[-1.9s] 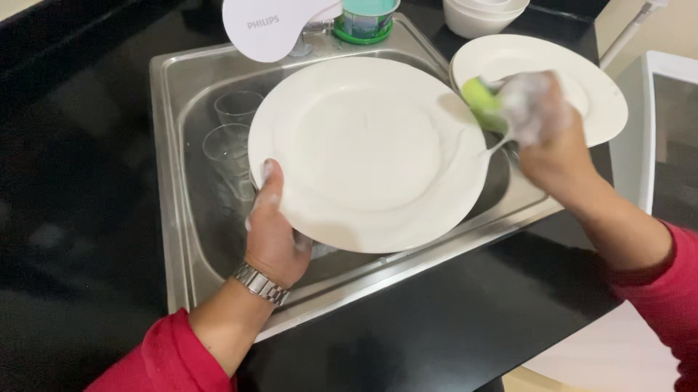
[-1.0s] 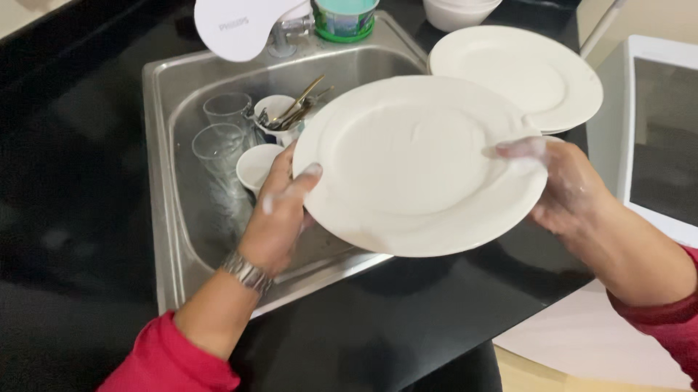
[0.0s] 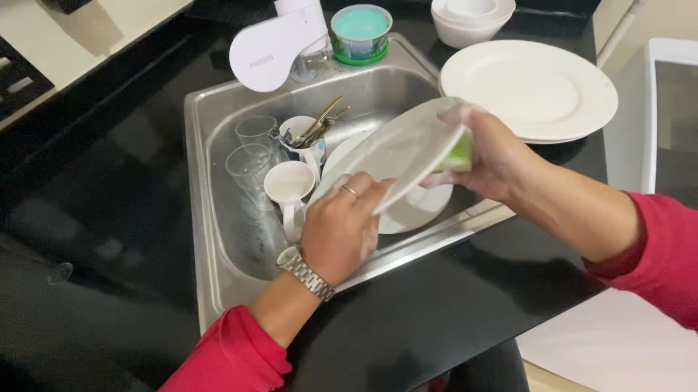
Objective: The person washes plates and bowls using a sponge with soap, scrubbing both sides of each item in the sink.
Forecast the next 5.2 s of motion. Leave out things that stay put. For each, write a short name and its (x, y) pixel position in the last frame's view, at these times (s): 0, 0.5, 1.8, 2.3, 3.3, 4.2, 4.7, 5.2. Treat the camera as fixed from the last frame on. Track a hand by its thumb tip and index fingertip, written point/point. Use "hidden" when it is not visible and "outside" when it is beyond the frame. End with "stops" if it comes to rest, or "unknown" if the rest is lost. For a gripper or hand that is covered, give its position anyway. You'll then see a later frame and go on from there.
white dinner plate: (387, 161) (353, 142) (345, 162) (346, 157) (343, 159) (286, 82) (301, 90) (325, 101)
yellow-green soapy sponge: (458, 152) (477, 46) (372, 96) (315, 179) (375, 133) (333, 205) (362, 152) (405, 45)
left hand: (377, 210)/(395, 191) (326, 166)/(322, 164) (320, 172)/(319, 181) (285, 173)/(313, 186) (319, 157)/(314, 174) (252, 154)/(241, 145) (259, 158)/(254, 150) (288, 163)/(280, 165)
right hand: (442, 119)/(438, 124) (490, 52)/(460, 23) (371, 111)/(358, 90) (338, 207)/(321, 191) (383, 148)/(376, 128) (348, 214)/(335, 187) (376, 165)/(370, 146) (413, 61)/(415, 24)

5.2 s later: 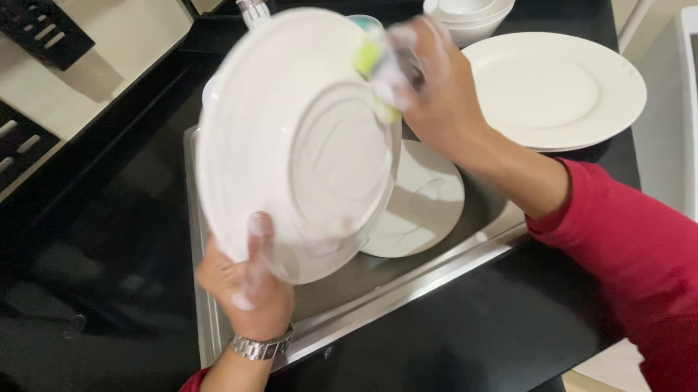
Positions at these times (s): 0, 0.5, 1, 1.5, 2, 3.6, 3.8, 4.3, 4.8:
white dinner plate: (299, 146) (278, 137) (302, 146) (319, 162) (300, 159) (388, 183) (426, 197) (418, 202) (398, 197)
yellow-green soapy sponge: (382, 74) (292, 255) (315, 219) (331, 209) (406, 86) outside (505, 11) (408, 61) (392, 80)
left hand: (262, 222)/(260, 216) (242, 229)/(239, 220) (264, 229)/(254, 214) (272, 226)/(271, 217) (250, 237)/(256, 224) (345, 246)/(337, 241) (393, 235)/(387, 224) (387, 249)/(423, 234) (393, 231)/(415, 219)
right hand: (393, 89)/(389, 51) (309, 300)/(297, 270) (332, 248)/(325, 237) (349, 240)/(336, 220) (428, 104)/(428, 72) (559, 24)/outside (550, 36)/outside (436, 89)/(447, 50) (426, 102)/(420, 74)

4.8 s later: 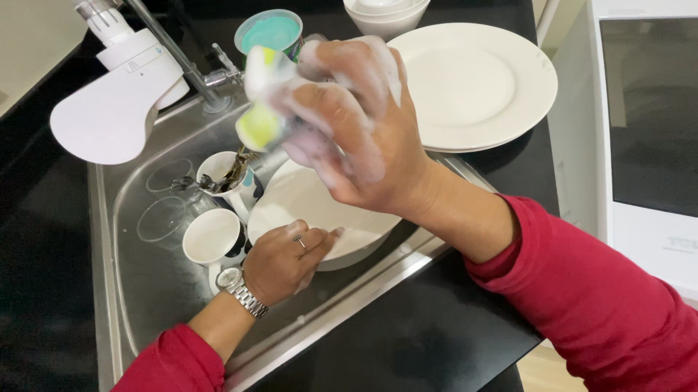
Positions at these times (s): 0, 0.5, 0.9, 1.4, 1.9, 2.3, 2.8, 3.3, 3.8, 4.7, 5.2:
white dinner plate: (464, 86) (464, 86) (464, 86) (464, 86) (464, 86) (459, 85) (452, 84) (415, 81) (253, 267) (169, 245) (127, 231)
yellow-green soapy sponge: (265, 100) (266, 100) (273, 107) (290, 146) (384, 50) (267, 211) stops
left hand: (321, 249)/(342, 234) (318, 245)/(350, 232) (332, 268)/(364, 251) (336, 290)/(358, 250) (325, 141)/(328, 115) (371, 114)/(356, 100) (378, 115)/(366, 104) (316, 106)/(308, 103) (247, 286)/(255, 267) (220, 302)/(209, 280) (168, 284)/(177, 247)
right hand: (298, 127)/(282, 96) (304, 126)/(284, 97) (297, 135)/(289, 103) (310, 160)/(291, 134) (392, 75)/(394, 34) (517, 50)/(526, 33) (537, 70)/(554, 55) (508, 47)/(506, 48) (352, 159)/(380, 129) (219, 65)/(224, 56) (199, 65)/(216, 60)

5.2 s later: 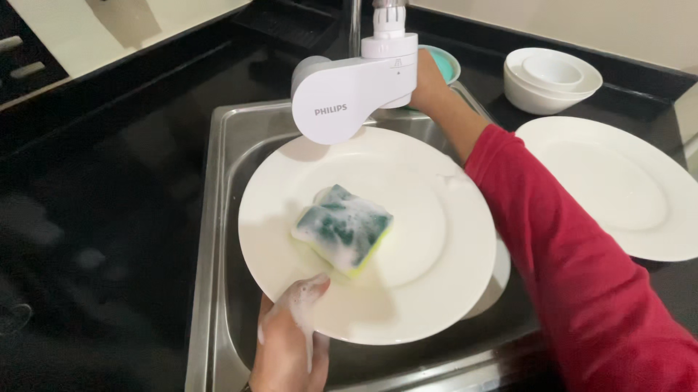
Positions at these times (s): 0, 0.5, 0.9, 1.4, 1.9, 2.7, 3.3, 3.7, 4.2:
white dinner plate: (366, 234) (380, 230) (377, 231) (389, 232) (394, 238) (407, 254) (435, 278) (424, 270) (439, 278)
yellow-green soapy sponge: (342, 230) (342, 230) (342, 230) (342, 230) (349, 227) (446, 187) (490, 91) (452, 45) (433, 60)
left hand: (322, 291)/(316, 248) (325, 285)/(323, 239) (323, 283)/(325, 232) (328, 282)/(331, 258) (341, 290)/(335, 265) (365, 301)/(357, 262) (372, 329)/(374, 276) (364, 321)/(357, 269) (377, 328)/(363, 303)
right hand: (375, 75)/(398, 77) (386, 80)/(409, 87) (389, 77)/(405, 85) (379, 78)/(392, 84) (363, 328)/(329, 266) (432, 244)/(412, 202) (500, 112)/(497, 78) (441, 54)/(443, 29) (428, 71)/(412, 47)

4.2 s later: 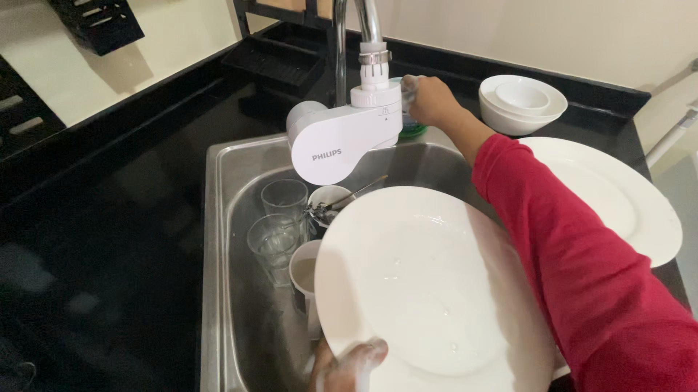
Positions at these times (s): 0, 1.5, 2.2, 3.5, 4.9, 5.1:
white dinner plate: (434, 299) (396, 269) (405, 282) (408, 284) (388, 286) (389, 285)
yellow-green soapy sponge: (410, 93) (424, 312) (417, 312) (357, 252) (419, 279) (413, 235)
left hand: (381, 354)/(364, 329) (335, 313)/(338, 293) (336, 319)/(338, 303) (331, 310)/(332, 288) (315, 309)/(321, 285) (319, 306)/(326, 284)
right hand: (407, 105)/(390, 84) (459, 386)/(419, 353) outside/(405, 351) (386, 337)/(345, 282) (451, 351)/(405, 302) (422, 298)/(397, 236)

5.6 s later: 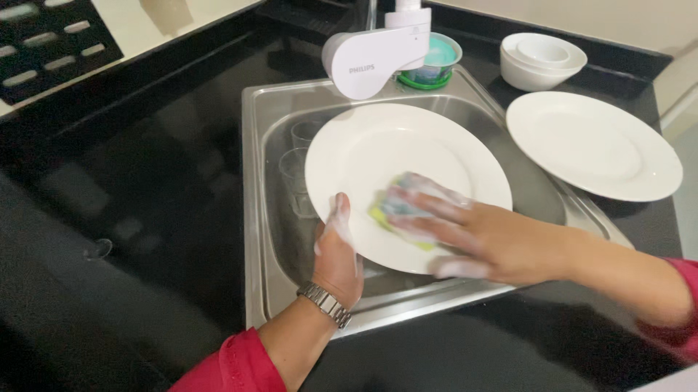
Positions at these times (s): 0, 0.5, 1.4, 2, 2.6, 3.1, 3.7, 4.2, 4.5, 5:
white dinner plate: (408, 188) (425, 194) (401, 177) (410, 188) (418, 185) (446, 200) (500, 205) (492, 192) (485, 188) (457, 180)
yellow-green soapy sponge: (406, 211) (382, 132) (417, 218) (433, 212) (463, 186) (440, 226) hidden hidden hidden hidden
left hand: (350, 191)/(353, 194) (357, 202)/(358, 206) (335, 208)/(341, 191) (351, 211)/(354, 199) (369, 228)/(370, 220) (385, 227)/(388, 209) (435, 196)/(457, 203) (432, 236)/(434, 229) (456, 218)/(427, 163) (399, 200)/(390, 182)
right hand: (433, 275)/(398, 225) (384, 193)/(369, 139) (453, 283)/(408, 235) (461, 258)/(418, 220) (476, 230)/(447, 195) (470, 314)/(424, 232) (554, 210)/(531, 196) (521, 179)/(493, 153) (502, 172)/(496, 161) (476, 159)/(462, 136)

